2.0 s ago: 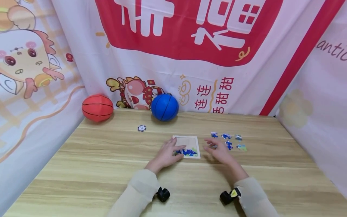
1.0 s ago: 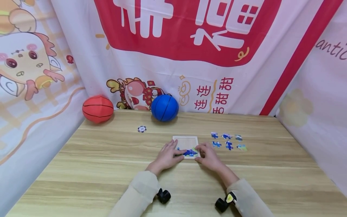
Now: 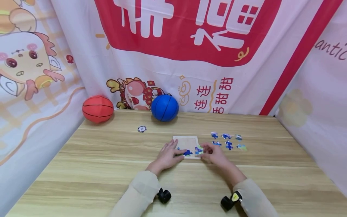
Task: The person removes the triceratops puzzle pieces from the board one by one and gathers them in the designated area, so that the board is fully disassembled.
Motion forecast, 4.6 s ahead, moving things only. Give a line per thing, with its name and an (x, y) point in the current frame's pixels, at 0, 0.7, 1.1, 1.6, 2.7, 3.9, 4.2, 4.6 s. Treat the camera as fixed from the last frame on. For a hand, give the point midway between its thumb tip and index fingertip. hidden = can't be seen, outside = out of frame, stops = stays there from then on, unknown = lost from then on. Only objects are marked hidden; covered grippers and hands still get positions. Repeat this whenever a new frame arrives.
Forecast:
green and blue puzzle piece: (199, 151) (238, 151) (248, 157) stops
right hand: (198, 151) (236, 152) (247, 157) (245, 158) (206, 146) (183, 153) stops

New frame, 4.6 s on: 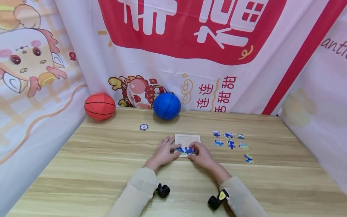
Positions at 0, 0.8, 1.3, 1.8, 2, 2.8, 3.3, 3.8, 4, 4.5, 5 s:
dark blue puzzle piece: (190, 151) (195, 149) (226, 149) (239, 157) (238, 157) (235, 157) stops
right hand: (186, 151) (194, 149) (225, 149) (237, 155) (237, 156) (233, 156) (232, 154) (215, 141) (199, 141) (179, 148) (178, 150)

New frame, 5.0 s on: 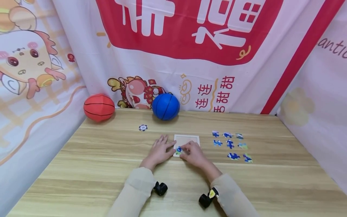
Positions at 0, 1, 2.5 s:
light blue and green puzzle piece: (178, 151) (179, 150) (222, 153)
right hand: (177, 151) (178, 151) (222, 153)

